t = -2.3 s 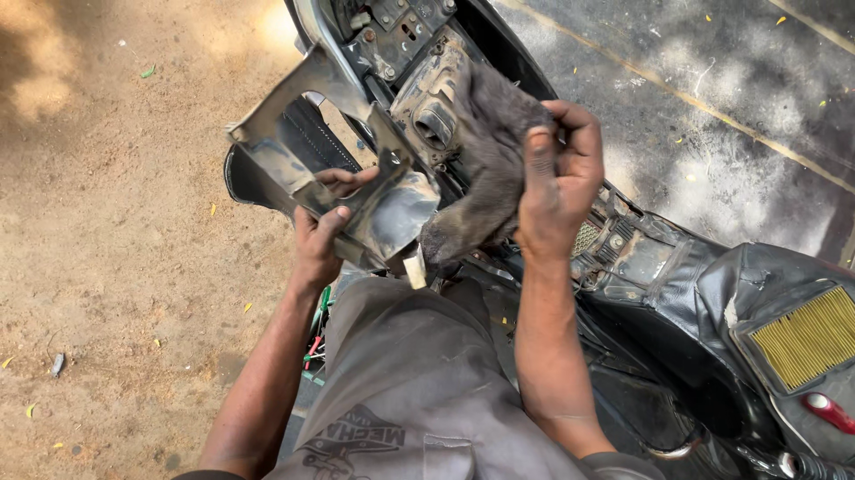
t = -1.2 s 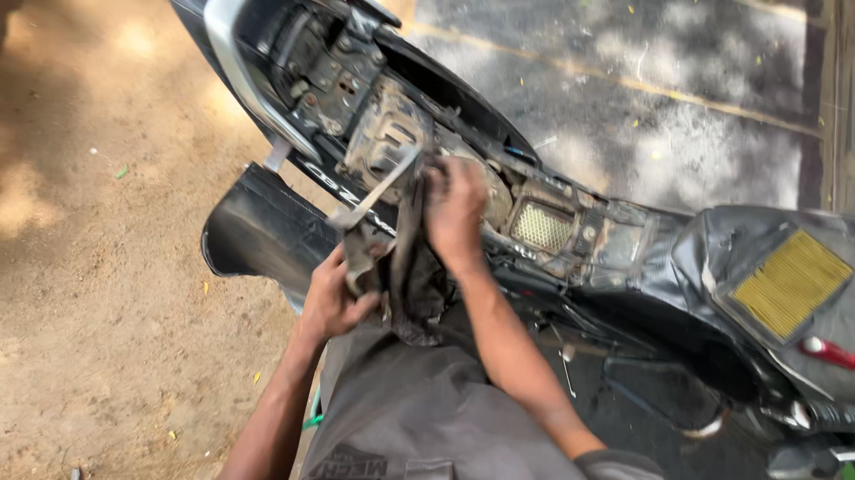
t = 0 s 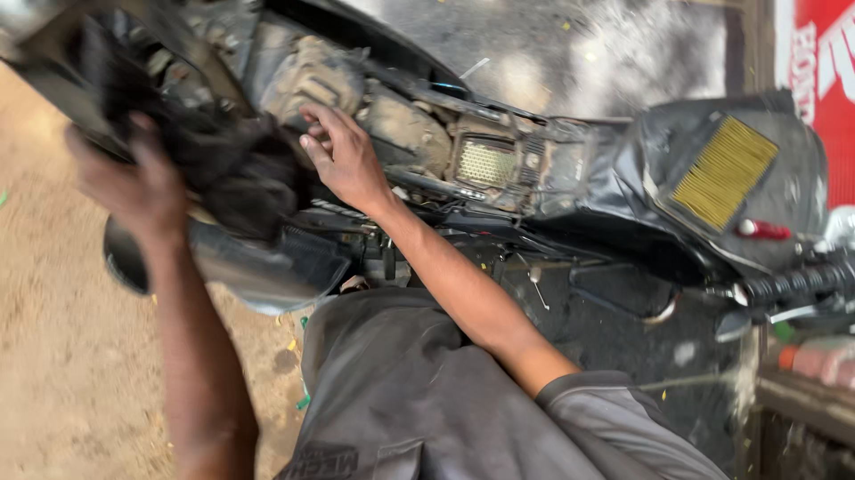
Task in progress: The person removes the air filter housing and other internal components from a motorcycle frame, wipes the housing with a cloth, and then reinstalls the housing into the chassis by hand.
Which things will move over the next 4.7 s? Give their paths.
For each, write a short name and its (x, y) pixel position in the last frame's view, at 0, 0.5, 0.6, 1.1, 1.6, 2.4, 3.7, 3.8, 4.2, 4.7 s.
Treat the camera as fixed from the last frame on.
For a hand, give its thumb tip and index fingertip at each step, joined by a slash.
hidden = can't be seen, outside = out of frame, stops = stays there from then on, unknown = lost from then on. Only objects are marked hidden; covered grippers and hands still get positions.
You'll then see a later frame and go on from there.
dark grey cloth: (224, 167) (204, 83) (207, 76) (194, 70) (390, 197) (454, 148) (424, 146) (428, 152) (468, 150) (549, 133)
black plastic bracket with a large opening: (134, 67) outside outside (177, 9) (251, 49) stops
yellow pleated air filter: (724, 173) (724, 173) (724, 173) (724, 173) (724, 173) (724, 173) (724, 173) (724, 173) (770, 207) (592, 199)
left hand: (133, 130)/(102, 108) outside outside outside (419, 206)/(328, 144) (382, 175)/(370, 151) (377, 177)/(386, 146) (385, 189)/(394, 144) (420, 188)/(420, 139) (556, 175)/(561, 99)
right hand: (304, 142)/(302, 111) (456, 209)/(455, 198) (479, 214)/(478, 206) (423, 191)/(420, 179) (361, 280)/(351, 224) (464, 177)/(460, 146) (683, 211)/(780, 217) (667, 209)/(763, 211) (685, 225)/(779, 231) (612, 274)/(598, 217)

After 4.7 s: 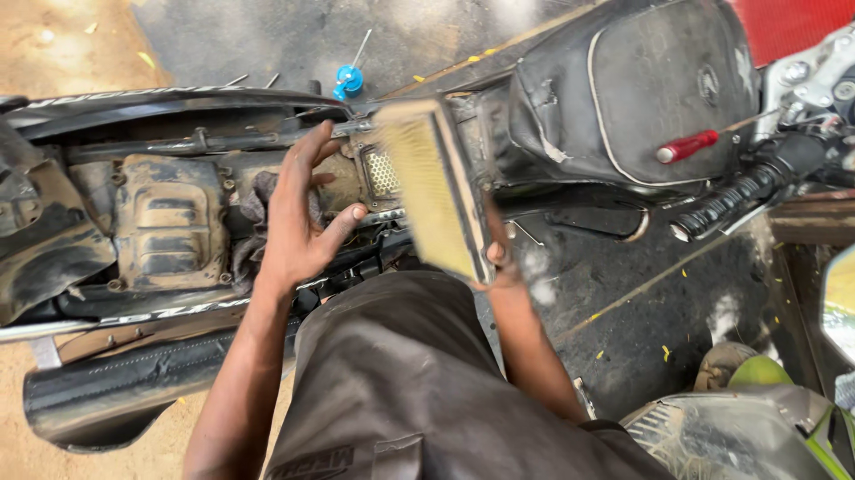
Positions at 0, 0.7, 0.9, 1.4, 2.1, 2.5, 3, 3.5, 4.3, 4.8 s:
dark grey cloth: (256, 224) (256, 224) (256, 224) (256, 224) (256, 224) (256, 224) (213, 216) (229, 206) (181, 233) (285, 255)
yellow pleated air filter: (434, 193) (230, 228) (247, 222) (260, 220) (276, 221) (180, 224) (169, 212) (180, 234) (199, 205) (204, 276)
left hand: (367, 208)/(328, 133) (185, 236)/(170, 233) (197, 228)/(189, 230) (212, 224)/(201, 226) (234, 229)/(220, 233) (174, 263)/(124, 254) (177, 253)/(115, 261) (187, 272)/(140, 268) (209, 261)/(178, 256) (201, 323)/(168, 315)
right hand: (489, 255)/(459, 197) (444, 226)/(435, 228) (449, 223)/(439, 224) (445, 226)/(434, 228) (407, 242)/(398, 246) (314, 254)/(322, 218) (256, 270)/(239, 262) (263, 247)/(256, 242) (194, 293)/(178, 283) (265, 195)/(239, 192)

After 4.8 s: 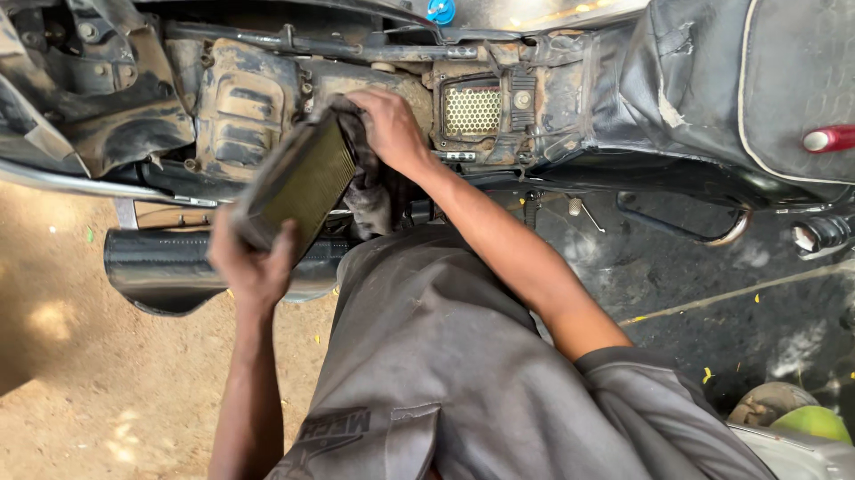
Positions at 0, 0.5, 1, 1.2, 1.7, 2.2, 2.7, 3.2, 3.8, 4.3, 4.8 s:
yellow pleated air filter: (297, 180) (303, 118) (440, 89) (455, 92) (478, 107) (495, 105) (489, 112) (494, 116) (483, 127) stops
left hand: (285, 225)/(258, 210) (286, 167)/(240, 135) (402, 88)/(394, 87) (418, 90)/(409, 89) (466, 107)/(452, 110) (490, 139)/(467, 78) (481, 147)/(475, 86) (485, 124)/(482, 116) (255, 164)/(178, 176) (240, 194)/(250, 198) (250, 199)/(257, 212)
right hand: (364, 114)/(340, 104) (403, 171)/(400, 149) (571, 231)/(566, 222) (557, 244)/(553, 236) (556, 265)/(553, 257) (557, 283)/(556, 280) (563, 283)/(567, 278) (559, 265)/(561, 258) (458, 193)/(465, 165) (383, 225)/(373, 166) (392, 189)/(392, 144)

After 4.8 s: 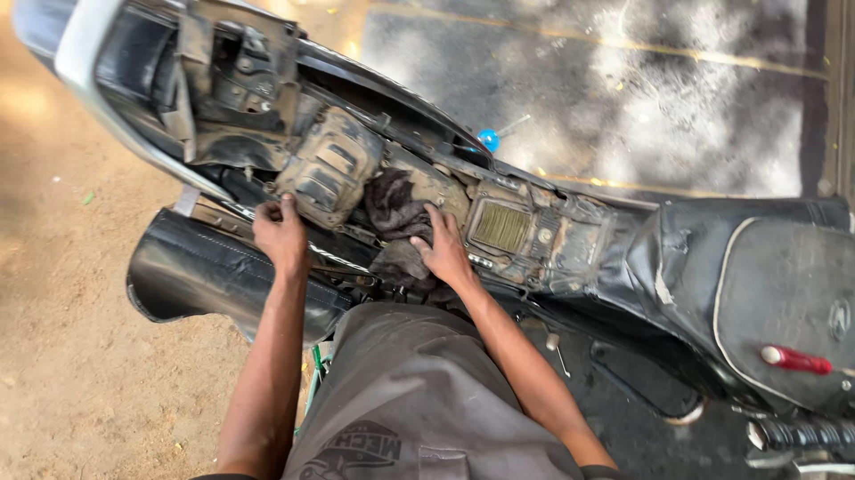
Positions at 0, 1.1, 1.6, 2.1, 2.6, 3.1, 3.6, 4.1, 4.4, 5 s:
black plastic bracket with a large opening: (238, 93) (286, 86) (322, 83) (344, 194) (348, 203) (348, 200) (347, 196) (347, 201) (347, 198) (360, 189)
left hand: (287, 195)/(284, 209) (300, 212)/(285, 214) (240, 179)/(219, 167) (285, 234)/(267, 226) (293, 245)/(273, 251) (272, 220)/(269, 211) (274, 207)/(266, 196) (281, 203)/(272, 198) (298, 197)/(287, 188) (311, 188)/(300, 179)
right hand: (412, 239)/(428, 204) (309, 75)/(337, 59) (346, 51)/(343, 44) (397, 199)/(393, 199) (383, 197)/(374, 194) (387, 197)/(379, 197) (388, 191)/(379, 187) (388, 193)/(382, 198) (376, 208)/(379, 210) (383, 219)/(382, 216)

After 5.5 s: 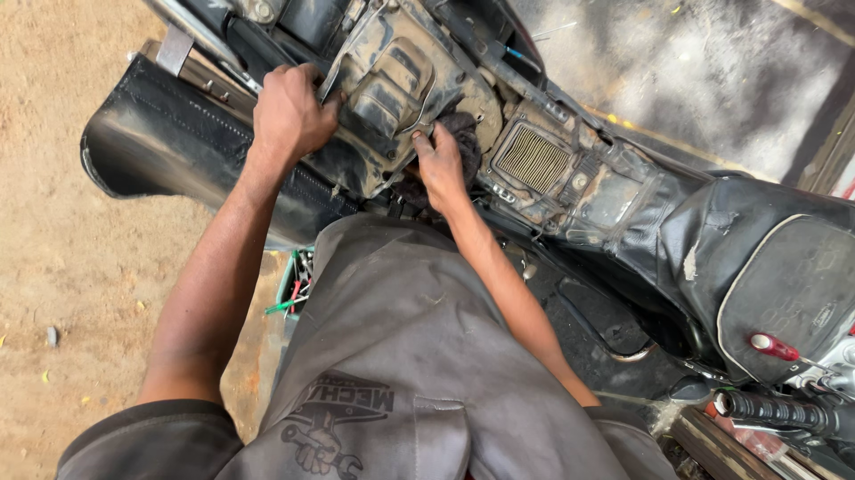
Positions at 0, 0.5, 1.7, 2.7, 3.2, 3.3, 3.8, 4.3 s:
black plastic bracket with a large opening: (387, 104) (376, 98) (401, 118) (400, 134) (404, 137) (401, 138) (422, 117) (449, 126)
dusty ribbed air filter housing cover: (390, 88) (390, 88) (390, 88) (390, 88) (390, 88) (390, 88) (443, 87) (468, 95)
left hand: (336, 96)/(317, 85) (368, 68)/(342, 68) (404, 64)/(373, 68) (417, 66)/(407, 53) (417, 62)/(408, 46) (413, 66)/(406, 50) (434, 76)/(429, 20) (457, 130)/(448, 60)
right hand: (415, 138)/(409, 134) (421, 127)/(411, 125) (443, 119)/(436, 121) (425, 73)/(430, 57) (421, 72)/(436, 41) (421, 75)/(435, 40) (443, 81)/(476, 15) (451, 129)/(499, 45)

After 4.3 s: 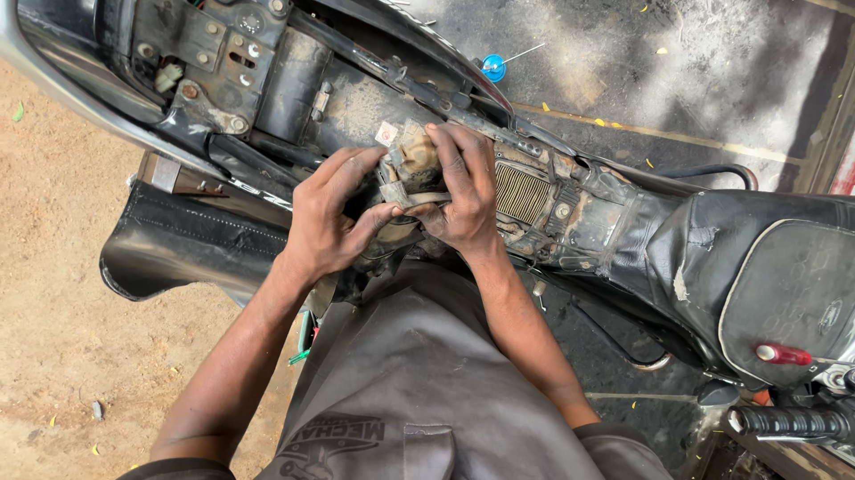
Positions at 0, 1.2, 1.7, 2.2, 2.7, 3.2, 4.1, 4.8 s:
black plastic bracket with a large opening: (394, 207) (396, 224) (391, 186) (383, 204) (387, 219) (377, 232) (382, 243) (392, 244)
dusty ribbed air filter housing cover: (407, 176) (415, 180) (396, 158) (387, 181) (374, 184) (366, 219) (357, 211) (355, 209)
left hand: (402, 209)/(383, 151) (298, 177)/(315, 122) (383, 206)/(344, 141) (378, 186)/(384, 158) (377, 195)/(392, 177) (361, 206)/(362, 145) (361, 202)/(347, 202) (354, 201)/(346, 205)
right hand: (396, 210)/(431, 127) (474, 203)/(484, 126) (409, 185)/(435, 139) (382, 199)/(410, 125) (383, 197)/(403, 134) (365, 211)/(377, 148) (380, 214)/(368, 162) (370, 214)/(362, 165)

